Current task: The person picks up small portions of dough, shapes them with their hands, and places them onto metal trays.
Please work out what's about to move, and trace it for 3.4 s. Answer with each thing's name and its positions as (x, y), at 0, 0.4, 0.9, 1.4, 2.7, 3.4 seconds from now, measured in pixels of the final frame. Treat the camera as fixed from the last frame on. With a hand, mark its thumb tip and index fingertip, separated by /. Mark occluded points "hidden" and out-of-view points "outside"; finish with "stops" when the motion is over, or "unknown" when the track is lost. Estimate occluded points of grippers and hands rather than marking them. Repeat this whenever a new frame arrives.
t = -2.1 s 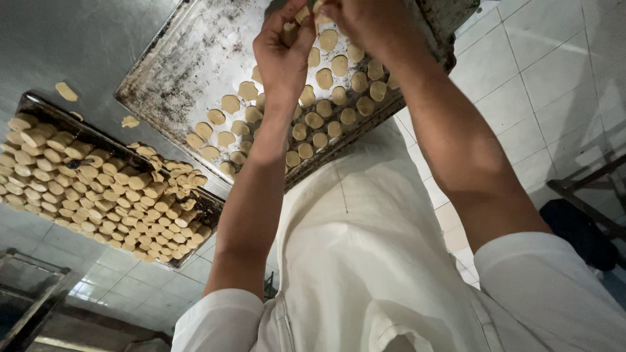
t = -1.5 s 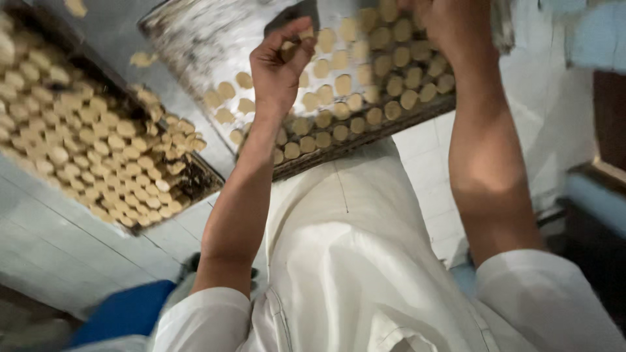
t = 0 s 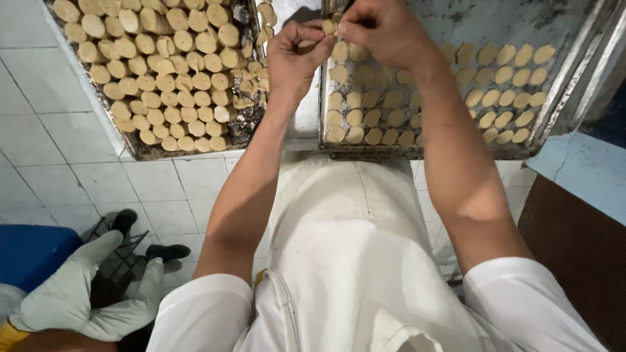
small stack of dough slices: (328, 27) (328, 28) (341, 24) (356, 24) (437, 12) (451, 13)
left hand: (330, 38)/(323, 37) (331, 39)/(324, 39) (341, 33)/(336, 35) (347, 32)/(346, 31) (169, 87)/(166, 74) (105, 130)/(75, 113)
right hand: (351, 23)/(356, 26) (339, 30)/(342, 27) (354, 25)/(356, 21) (368, 25)/(372, 24) (431, 15)/(439, 5) (455, 10)/outside

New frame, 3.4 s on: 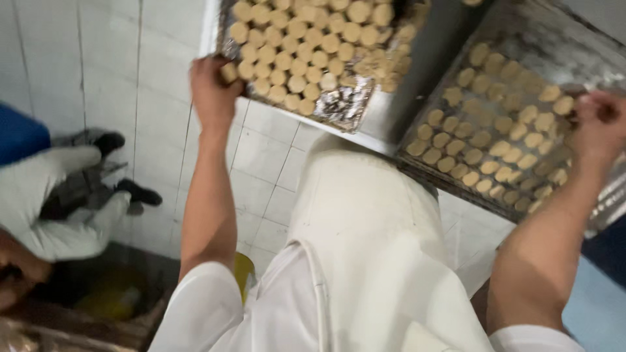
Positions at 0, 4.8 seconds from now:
small stack of dough slices: (229, 72) (558, 103)
left hand: (230, 78)/(219, 52) (562, 117)/(568, 112)
right hand: (583, 104)/(594, 98) (586, 129)/(583, 132)

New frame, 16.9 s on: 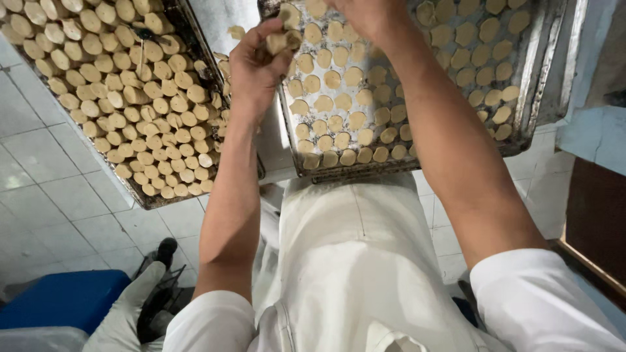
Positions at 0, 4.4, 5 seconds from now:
left hand: (289, 54)/(284, 25) (402, 5)/outside (414, 2)/(413, 4)

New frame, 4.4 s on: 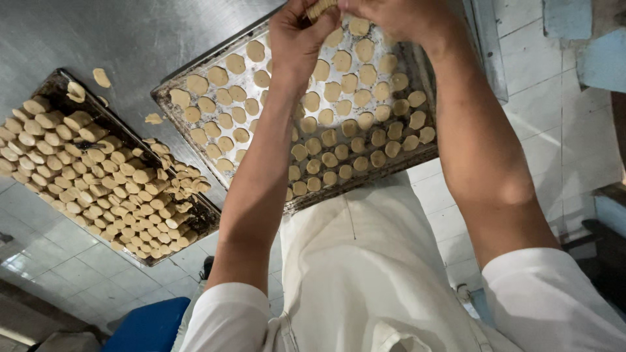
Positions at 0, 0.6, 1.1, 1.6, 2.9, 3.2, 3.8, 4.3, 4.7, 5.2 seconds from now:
metal baking tray with dough rounds: (301, 98) (301, 98) (301, 98) (334, 56) hidden hidden hidden hidden hidden hidden
small stack of dough slices: (321, 8) (326, 2) (271, 39) (202, 127) (285, 149) (282, 153) (289, 145) (295, 146) (288, 147) (294, 141)
left hand: (334, 9)/outside (344, 3)/(345, 5) (286, 52)/(270, 26) (208, 121)/(185, 118) (296, 153)/(286, 137) (290, 156)/(281, 143) (294, 149)/(288, 136) (298, 149)/(294, 137) (288, 153)/(288, 151) (300, 147)/(294, 133)

